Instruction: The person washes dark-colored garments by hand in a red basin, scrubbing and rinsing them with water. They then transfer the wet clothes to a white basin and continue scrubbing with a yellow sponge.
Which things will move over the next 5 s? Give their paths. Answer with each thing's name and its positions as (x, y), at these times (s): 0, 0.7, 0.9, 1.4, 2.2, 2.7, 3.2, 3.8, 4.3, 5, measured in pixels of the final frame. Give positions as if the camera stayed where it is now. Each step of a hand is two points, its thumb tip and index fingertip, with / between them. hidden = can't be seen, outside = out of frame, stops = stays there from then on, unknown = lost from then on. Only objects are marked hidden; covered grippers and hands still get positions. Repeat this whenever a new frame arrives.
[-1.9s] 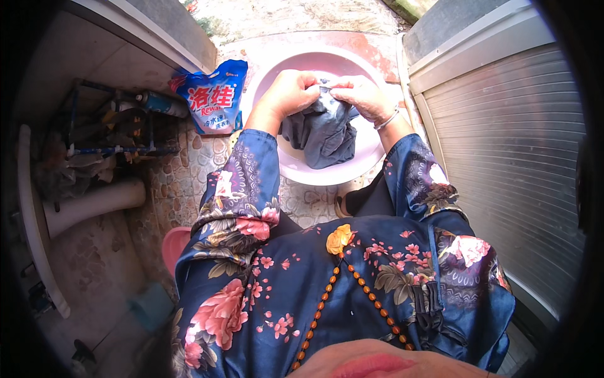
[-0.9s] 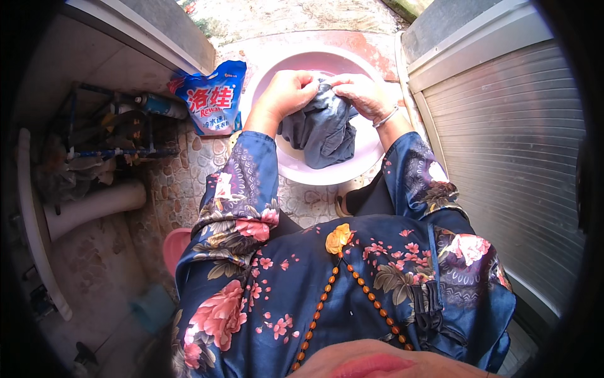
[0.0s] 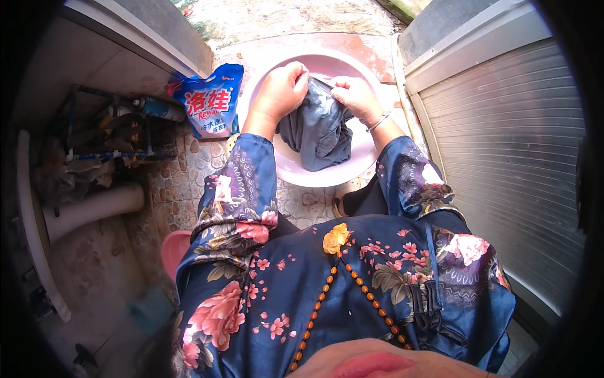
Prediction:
dark blue-gray garment: (318, 128) (294, 110) (321, 124) (328, 142) (318, 128) (311, 125) (301, 111) (313, 117) (311, 120) (319, 113)
left hand: (307, 75)/(304, 76) (349, 92)/(340, 100) (332, 71)/(324, 81) (341, 84)/(334, 94) (309, 67)/(300, 78) (306, 93)/(289, 100) (298, 124)/(289, 122) (301, 107)/(297, 99) (302, 108)/(302, 100) (287, 84)/(291, 78)
right hand: (332, 93)/(328, 95) (334, 78)/(322, 81) (331, 79)/(320, 79) (327, 76)/(317, 82) (322, 94)/(314, 96) (310, 105)/(312, 112) (305, 101)/(306, 105) (318, 92)/(314, 92) (309, 108)/(309, 108) (342, 67)/(339, 69)

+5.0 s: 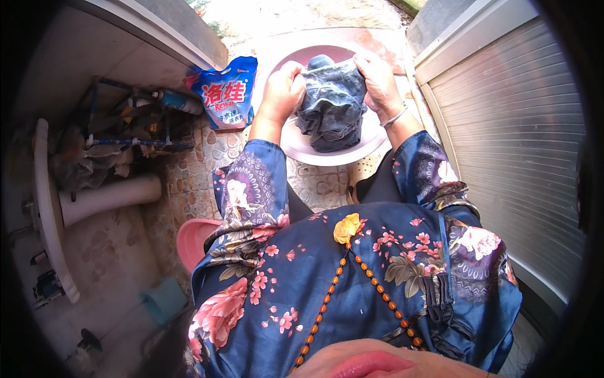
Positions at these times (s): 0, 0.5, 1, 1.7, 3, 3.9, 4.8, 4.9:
dark blue-gray garment: (331, 106) (332, 111) (300, 89) (325, 116) (331, 124) (326, 110) stops
left hand: (299, 77)/(303, 71) (325, 76)/(320, 79) (341, 82)/(347, 72) (319, 65)/(325, 56) (339, 77)/(343, 67) (298, 56)/(296, 58) (310, 94)/(308, 92) (305, 86)/(302, 85)
right hand: (353, 59)/(350, 61) (341, 72)/(335, 74) (339, 69)/(328, 77) (329, 73)/(320, 79) (332, 74)/(322, 75) (344, 56)/(339, 64) (334, 67)/(337, 63) (332, 75)/(339, 69)

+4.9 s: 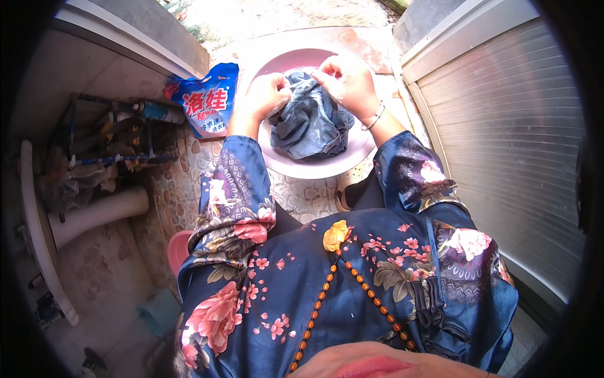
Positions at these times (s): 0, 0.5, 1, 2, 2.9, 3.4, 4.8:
dark blue-gray garment: (311, 118) (311, 101) (322, 107) (325, 111) (328, 110) (314, 121) (319, 112)
left hand: (287, 92)/(285, 90) (245, 60)/(243, 60) (318, 88)/(306, 74) (307, 85)/(302, 82) (319, 95)/(320, 88) (316, 70)/(316, 71) (313, 86)/(303, 64)
right hand: (314, 80)/(321, 74) (342, 65)/(338, 67) (349, 60)/(341, 56) (334, 74)/(335, 77) (348, 61)/(340, 62) (321, 79)/(312, 80) (334, 55)/(327, 59)

